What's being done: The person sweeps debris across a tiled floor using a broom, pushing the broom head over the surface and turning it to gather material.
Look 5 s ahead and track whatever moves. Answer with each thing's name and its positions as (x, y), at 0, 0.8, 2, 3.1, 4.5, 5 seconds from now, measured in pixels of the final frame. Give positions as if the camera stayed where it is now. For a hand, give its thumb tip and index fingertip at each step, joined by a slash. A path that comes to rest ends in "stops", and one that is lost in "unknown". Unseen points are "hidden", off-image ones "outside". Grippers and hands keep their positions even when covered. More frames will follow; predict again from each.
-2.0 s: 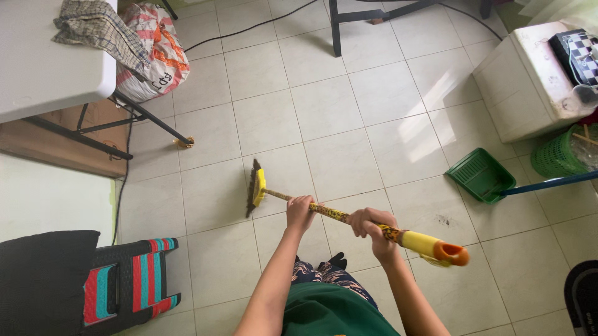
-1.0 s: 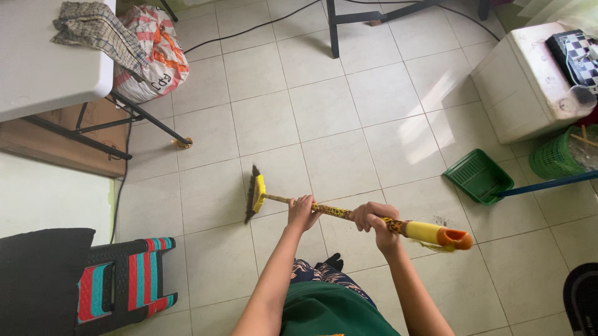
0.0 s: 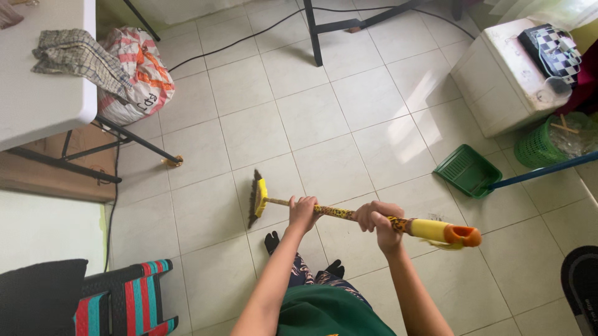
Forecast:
yellow broom with patterned handle: (336, 213) (290, 189) (252, 163) (224, 141) (242, 88) (251, 73)
left hand: (324, 213)/(317, 207) (289, 192)/(283, 191) (264, 165)/(255, 168) (239, 143)/(234, 149) (249, 103)/(240, 107) (262, 88)/(254, 96)
right hand: (375, 214)/(376, 227) (308, 178)/(313, 195) (251, 153)/(258, 169) (212, 122)/(223, 137) (245, 55)/(251, 65) (248, 38)/(257, 49)

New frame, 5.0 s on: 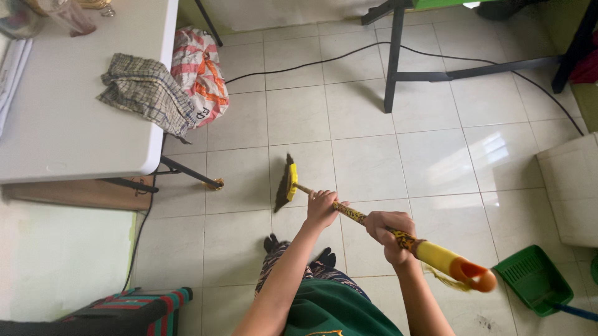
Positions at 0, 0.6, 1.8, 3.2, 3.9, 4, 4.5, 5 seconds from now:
yellow broom with patterned handle: (350, 213) (320, 188) (258, 122) (233, 76) (257, 67) (263, 62) (258, 59) (261, 67)
left hand: (349, 204)/(336, 206) (320, 184)/(306, 185) (268, 129)/(258, 133) (245, 88)/(235, 96) (264, 82)/(254, 87) (270, 79)/(261, 84) (262, 75)/(253, 80) (263, 85)/(258, 85)
right hand: (380, 229)/(386, 237) (345, 191)/(348, 201) (258, 100)/(263, 112) (232, 43)/(237, 55) (260, 29)/(261, 42) (266, 22)/(269, 36) (264, 21)/(266, 33) (263, 28)/(264, 42)

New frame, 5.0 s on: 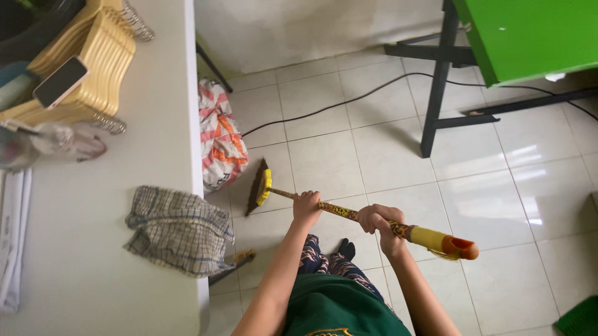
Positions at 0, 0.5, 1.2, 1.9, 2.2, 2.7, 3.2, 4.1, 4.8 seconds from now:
yellow broom with patterned handle: (340, 211) (335, 209) (318, 207) (331, 214) (346, 224) (374, 247) (387, 256) (369, 244) (385, 253)
left hand: (325, 203)/(318, 202) (328, 202)/(319, 199) (311, 203)/(309, 196) (323, 207)/(322, 201) (341, 214)/(336, 209) (362, 233)/(360, 226) (375, 244)/(372, 236) (357, 236)/(353, 230) (378, 259)/(385, 245)
right hand: (375, 217)/(375, 231) (367, 215)/(367, 233) (342, 217)/(339, 233) (354, 230)/(350, 245) (374, 243)/(369, 260) (412, 275)/(403, 292) (424, 284)/(418, 304) (402, 263)/(398, 281) (401, 266)/(400, 276)

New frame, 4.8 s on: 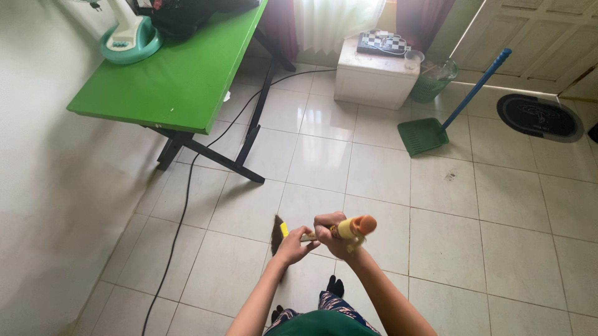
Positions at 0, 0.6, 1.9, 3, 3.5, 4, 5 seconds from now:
yellow broom with patterned handle: (313, 237) (286, 243) (250, 296) outside outside outside (413, 289)
left hand: (319, 244)/(311, 234) (301, 251)/(293, 214) outside/(253, 315) outside outside outside (428, 288)/(403, 282)
right hand: (319, 229)/(327, 233) (279, 225)/(284, 228) (250, 292)/(251, 278) outside outside (416, 325)/(419, 331) (402, 287)/(403, 291)

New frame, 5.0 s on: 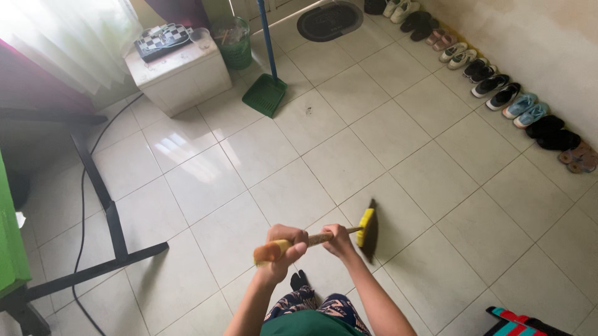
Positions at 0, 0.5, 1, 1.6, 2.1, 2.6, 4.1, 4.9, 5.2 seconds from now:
yellow broom with patterned handle: (318, 239) (310, 233) (349, 210) (373, 182) (373, 163) (379, 168) (372, 167) (380, 150) (384, 160)
left hand: (303, 248)/(289, 256) (289, 252)/(273, 258) (343, 194)/(332, 210) (397, 175)/(379, 186) (364, 135)/(359, 155) (386, 146)/(379, 162) (376, 140)/(372, 158) (378, 121)/(384, 134) (379, 126)/(380, 143)
right hand: (322, 236)/(325, 237) (312, 220)/(320, 228) (355, 214)/(357, 216) (354, 183)/(362, 187) (373, 171)/(376, 174) (374, 178)/(376, 179) (368, 177)/(371, 180) (365, 159)/(374, 165) (380, 172)/(384, 176)

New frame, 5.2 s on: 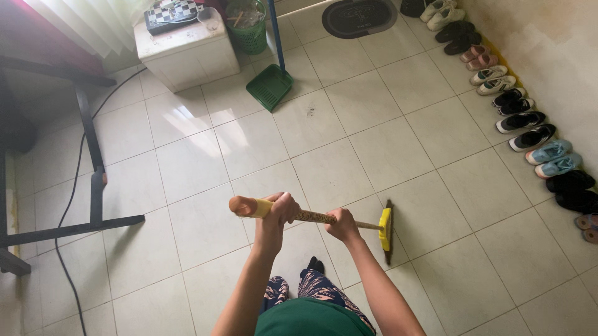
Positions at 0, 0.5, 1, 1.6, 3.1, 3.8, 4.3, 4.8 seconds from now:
yellow broom with patterned handle: (314, 217) (311, 222) (309, 222) (317, 219) (290, 133) (296, 131) (312, 114) (341, 124)
left hand: (286, 195)/(282, 215) (299, 222)/(281, 240) (281, 214)/(271, 235) (309, 220)/(291, 236) (264, 98)/(259, 120) (283, 98)/(272, 119) (293, 66)/(285, 88) (343, 87)/(333, 109)
right hand: (327, 218)/(330, 223) (314, 214)/(320, 219) (316, 212)/(325, 221) (316, 211)/(324, 216) (295, 138)/(306, 150) (296, 143)/(304, 145) (320, 129)/(325, 134) (337, 134)/(342, 137)

